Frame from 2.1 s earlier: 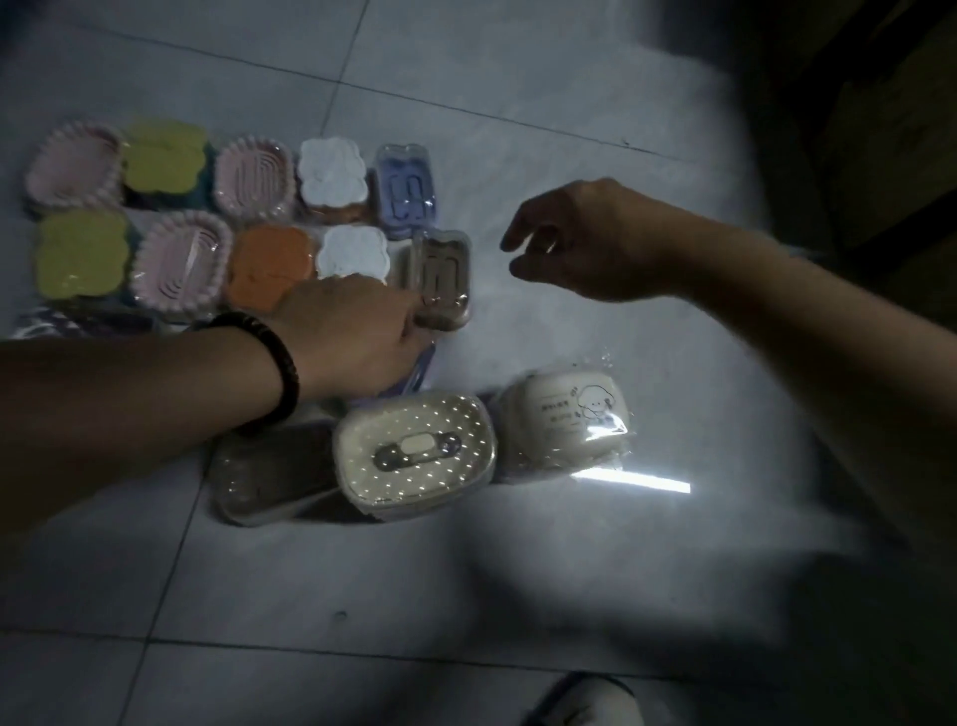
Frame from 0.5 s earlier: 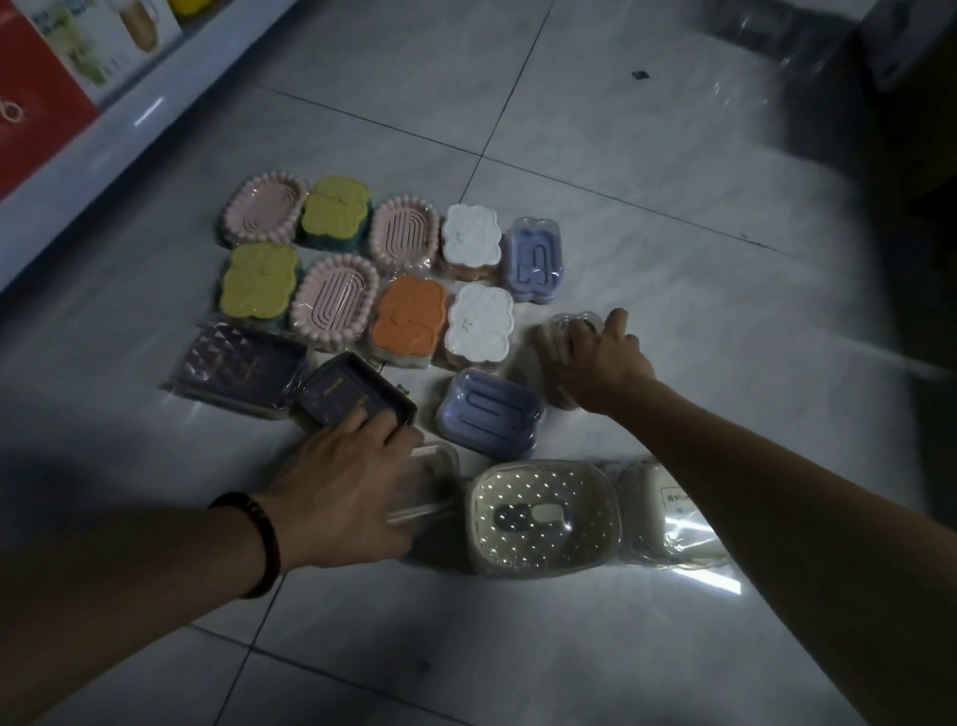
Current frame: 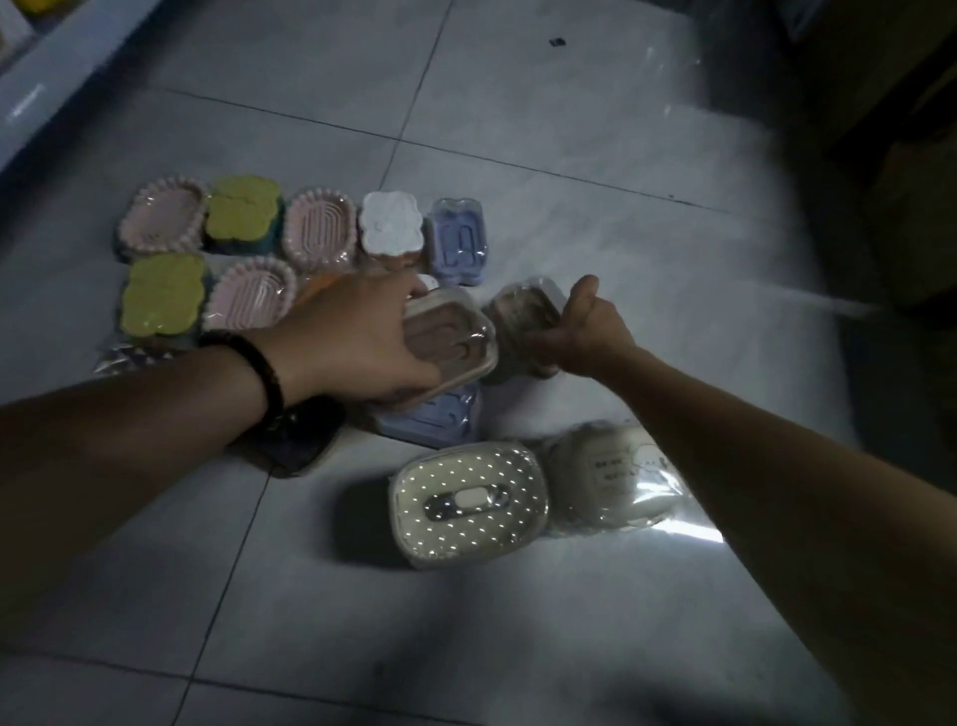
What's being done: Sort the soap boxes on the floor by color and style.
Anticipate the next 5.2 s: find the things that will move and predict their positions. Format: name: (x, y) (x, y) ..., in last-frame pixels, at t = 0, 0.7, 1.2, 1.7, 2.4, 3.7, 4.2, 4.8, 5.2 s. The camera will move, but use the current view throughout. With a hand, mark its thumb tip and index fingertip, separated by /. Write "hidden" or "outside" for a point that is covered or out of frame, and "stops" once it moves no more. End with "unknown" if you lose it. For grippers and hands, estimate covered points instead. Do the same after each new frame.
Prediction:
brown soap box with clear lid: (529, 322) (639, 325) (602, 363) (596, 370) (560, 379) stops
brown soap box with clear lid: (438, 344) (572, 385) (580, 412) (580, 412) (580, 412) hidden hidden hidden hidden
blue soap box with clear lid: (458, 240) (458, 240) (458, 240) (458, 240) (458, 240) (458, 240) (454, 239) (478, 286) (426, 328)
left hand: (444, 379)/(431, 304) (571, 422)/(562, 353) (562, 375)/(543, 316) (580, 378)/(559, 355) (484, 351)/(487, 335) (405, 382)/(409, 375) (350, 375)/(349, 367) (365, 381)/(360, 368) (368, 305)/(365, 320)
right hand: (520, 337)/(574, 302) (641, 343)/(666, 307) (619, 384)/(603, 318) (608, 359)/(604, 344) (523, 324)/(527, 306) (437, 338)/(452, 307) (436, 272)/(462, 240) (474, 293)/(516, 249) (456, 353)/(446, 277)

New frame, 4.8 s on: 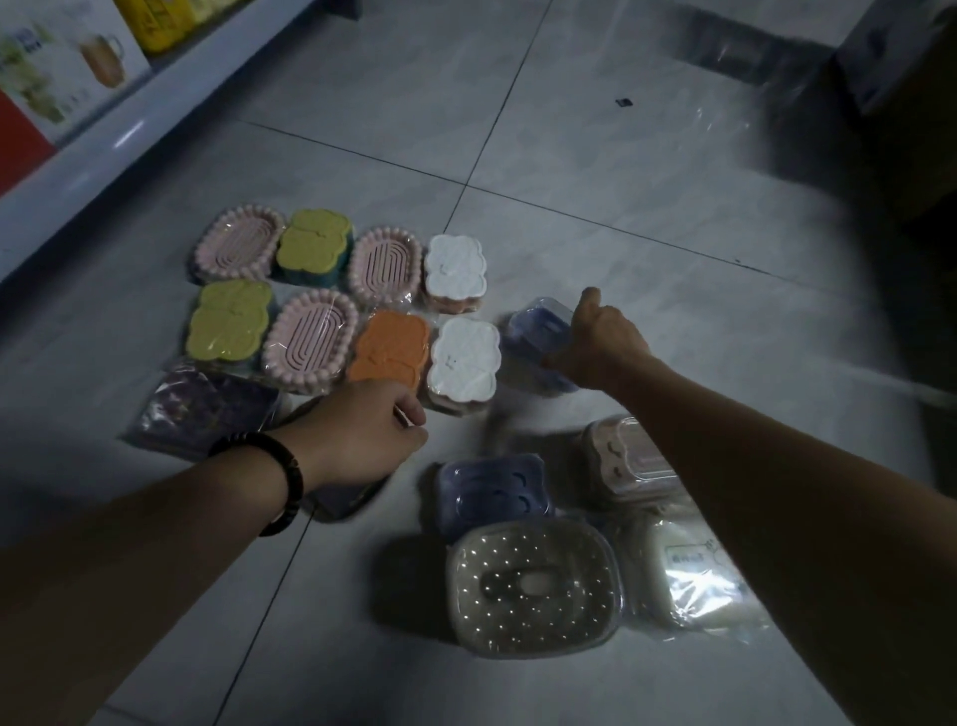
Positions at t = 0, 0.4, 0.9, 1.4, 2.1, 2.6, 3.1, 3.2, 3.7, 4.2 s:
blue soap box with clear lid: (544, 341) (502, 388) (502, 473) stops
dark purple soap box: (205, 413) (205, 413) (205, 413) (205, 413) (196, 488) (189, 523) (347, 508) (369, 502) (337, 519) hidden
dark purple soap box: (341, 486) (341, 486) (341, 486) (341, 486) (319, 459) (322, 448) (409, 370) (413, 373) (354, 422) (360, 481)
left hand: (426, 434)/(423, 420) (443, 358)/(433, 371) (468, 469)/(459, 453) (242, 459)/(273, 408) (210, 540)/(205, 476) (174, 595)/(195, 476) (340, 565)/(352, 461) (362, 557)/(368, 458) (225, 478)/(228, 407) (299, 494)/(300, 448)
right hand: (539, 348)/(585, 307) (526, 416)/(520, 334) (524, 483)/(503, 420) (417, 408)/(421, 380) (303, 515)/(346, 439) (302, 519)/(336, 388) (386, 429)/(423, 324) (392, 434)/(424, 329) (337, 500)/(344, 378) (355, 544)/(323, 434)

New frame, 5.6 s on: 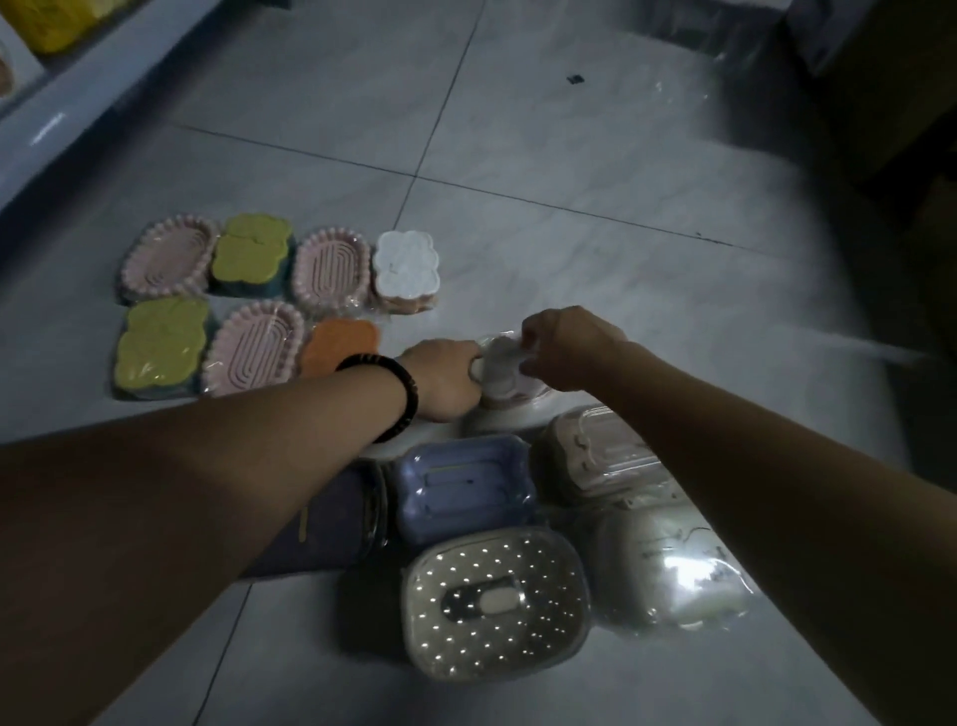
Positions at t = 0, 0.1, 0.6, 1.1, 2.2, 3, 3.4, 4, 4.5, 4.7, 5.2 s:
white flower-shaped soap box: (508, 370) (526, 372) (573, 383) hidden hidden (580, 387) hidden hidden hidden hidden hidden
white flower-shaped soap box: (407, 266) (407, 266) (407, 266) (402, 263) (434, 345) (558, 332) (572, 368) (600, 379) hidden hidden hidden
orange flower-shaped soap box: (339, 346) (339, 346) (339, 346) (339, 346) (339, 346) (347, 349) (352, 352) (597, 310) (608, 349) (605, 345) (592, 348)
left hand: (477, 384)/(481, 362) (495, 392)/(500, 372) (551, 408)/(548, 380) (405, 375)/(399, 379) (361, 388)/(360, 379) (387, 395)/(362, 361) (395, 392)/(334, 335) (580, 368)/(588, 272) (595, 400)/(586, 307) (620, 392)/(583, 296) (347, 370)/(325, 345)
right hand: (529, 367)/(525, 353) (549, 358)/(544, 352) (606, 362)/(599, 368) (423, 324)/(425, 284) (459, 374)/(411, 308) (571, 373)/(571, 293) (581, 396)/(574, 329) (618, 284)/(628, 287) (632, 332)/(641, 328) (633, 324)/(650, 320) (489, 279)/(518, 233)

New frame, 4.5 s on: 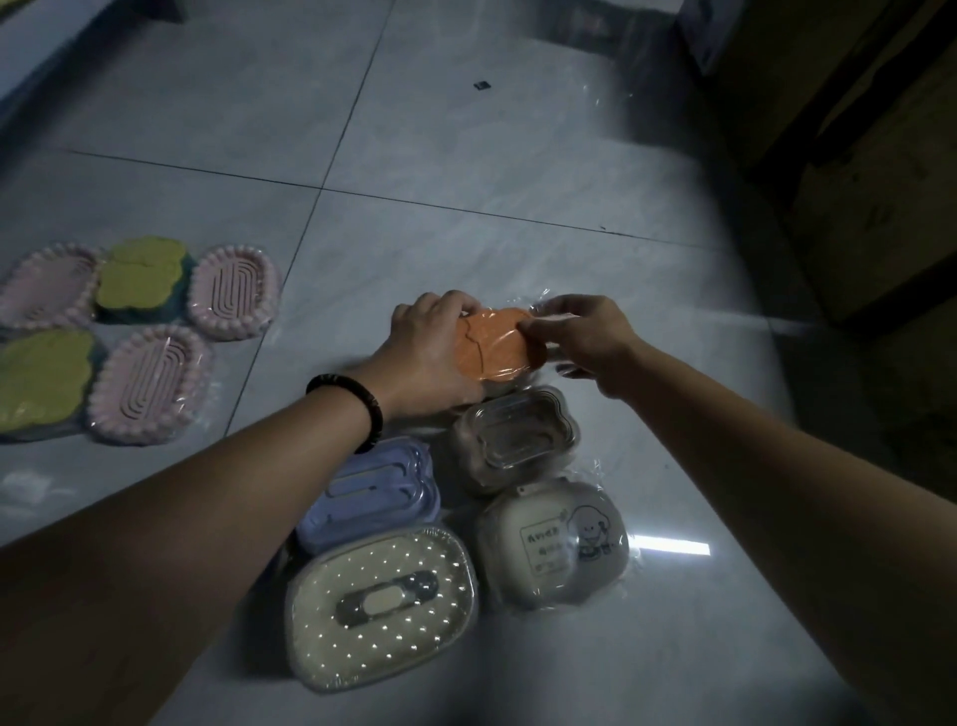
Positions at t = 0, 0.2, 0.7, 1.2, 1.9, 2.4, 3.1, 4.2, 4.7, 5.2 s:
pink oval soap dish: (233, 292) (233, 292) (233, 292) (228, 288) (294, 381) (336, 396) (358, 418) (384, 428) stops
pink oval soap dish: (149, 383) (149, 383) (149, 383) (137, 373) (137, 373) (183, 353) (274, 360) (312, 393) (211, 407) (211, 407)
left hand: (488, 394)/(475, 306) (502, 385)/(470, 295) (238, 388)/(218, 365) (144, 431)/(155, 419) (198, 411)/(108, 379) (232, 400)/(151, 340) (287, 419)/(264, 332) (322, 401)/(345, 352) (49, 350)/(28, 322) outside/(20, 333)
right hand: (520, 326)/(532, 322) (521, 319)/(543, 313) (366, 286)/(394, 240) (225, 347)/(239, 316) (231, 382)/(267, 368) (307, 412)/(293, 394) (303, 408)/(328, 400) (333, 379)/(360, 381) (110, 345)/(125, 313) (53, 352)/(69, 330)

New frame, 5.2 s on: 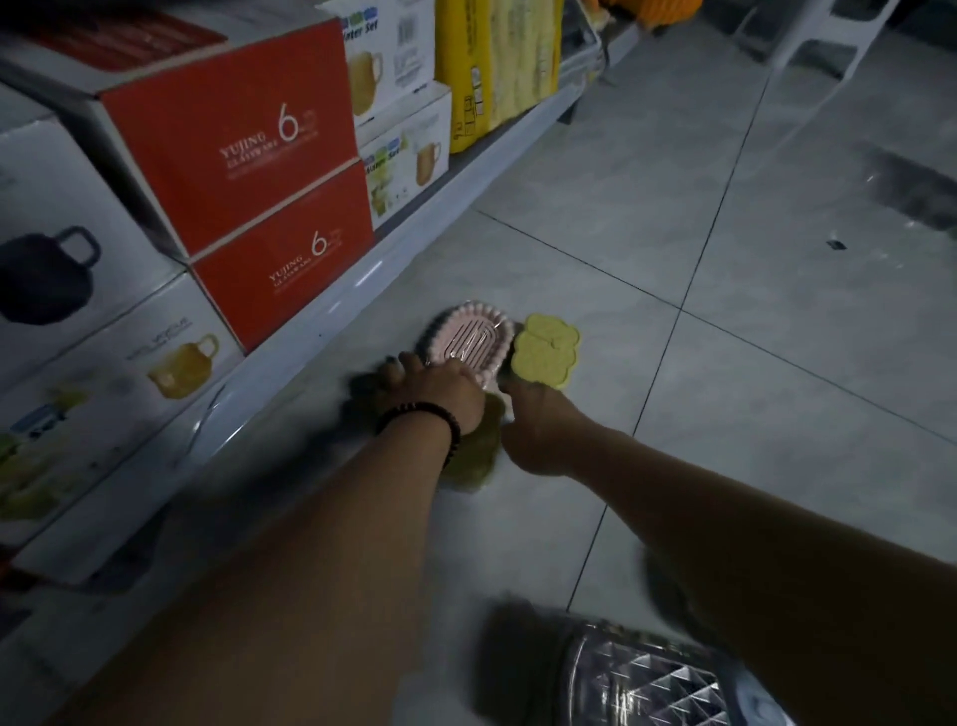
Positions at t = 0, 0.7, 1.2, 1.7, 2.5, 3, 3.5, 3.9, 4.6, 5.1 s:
pink oval soap dish: (470, 341) (461, 391) (654, 465) (775, 566) (812, 599) stops
green flower-shaped soap box: (476, 446) (476, 446) (476, 446) (476, 446) (476, 446) (471, 506) (574, 547) (614, 581) stops
green flower-shaped soap box: (546, 350) (546, 350) (546, 350) (546, 350) (546, 350) (546, 350) (546, 350) (546, 350) (547, 352) (582, 438)
left hand: (469, 374)/(450, 374) (444, 408)/(430, 375) (628, 442)/(635, 432) (748, 534)/(747, 511) (494, 501)/(503, 469) (479, 560)/(446, 481) (554, 566)/(548, 563) (575, 549)/(554, 555) (483, 480)/(493, 498) (495, 456)/(510, 474)
right hand: (510, 420)/(508, 396) (470, 423)/(474, 423) (711, 458)/(726, 454) (850, 617)/(856, 579) (660, 556)/(641, 521) (558, 544)/(546, 510) (621, 570)/(607, 538) (631, 557)/(625, 528) (510, 435)/(525, 366) (576, 477)/(581, 463)

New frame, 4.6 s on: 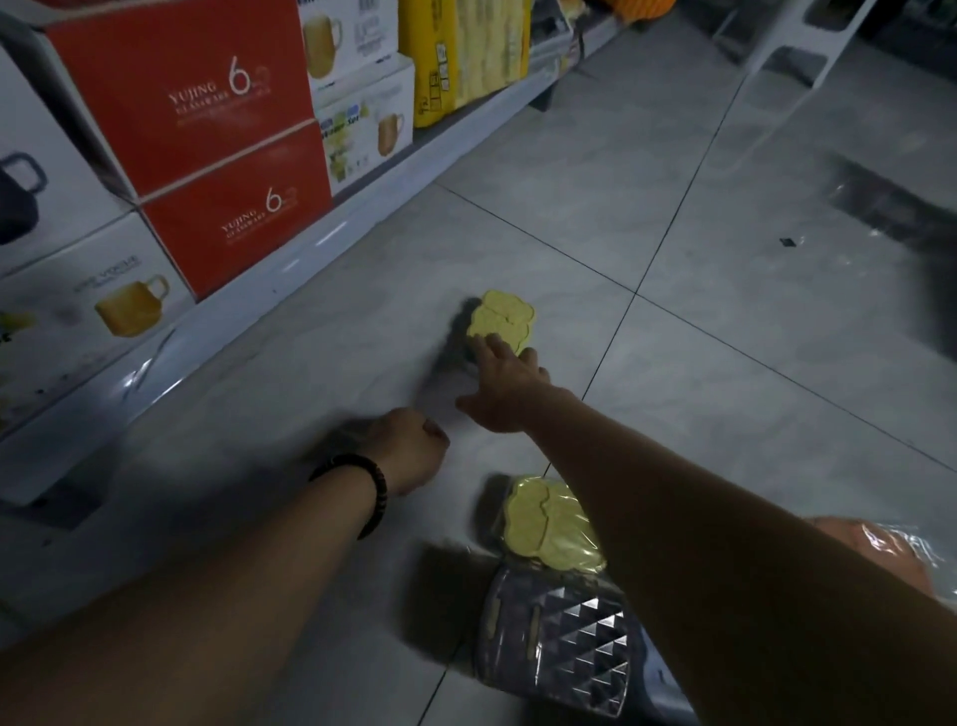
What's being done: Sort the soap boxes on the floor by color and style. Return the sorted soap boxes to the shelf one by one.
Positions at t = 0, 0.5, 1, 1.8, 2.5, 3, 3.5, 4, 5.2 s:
green flower-shaped soap box: (501, 323) (527, 404) (524, 388) (569, 513) stops
left hand: (431, 437)/(440, 454) (441, 413)/(453, 430) (464, 396)/(466, 410) (530, 483)/(500, 493) outside outside outside outside unknown
right hand: (458, 398)/(478, 334) (516, 435)/(523, 425) (513, 437)/(554, 360) (599, 512)/(600, 444) outside outside outside outside unknown

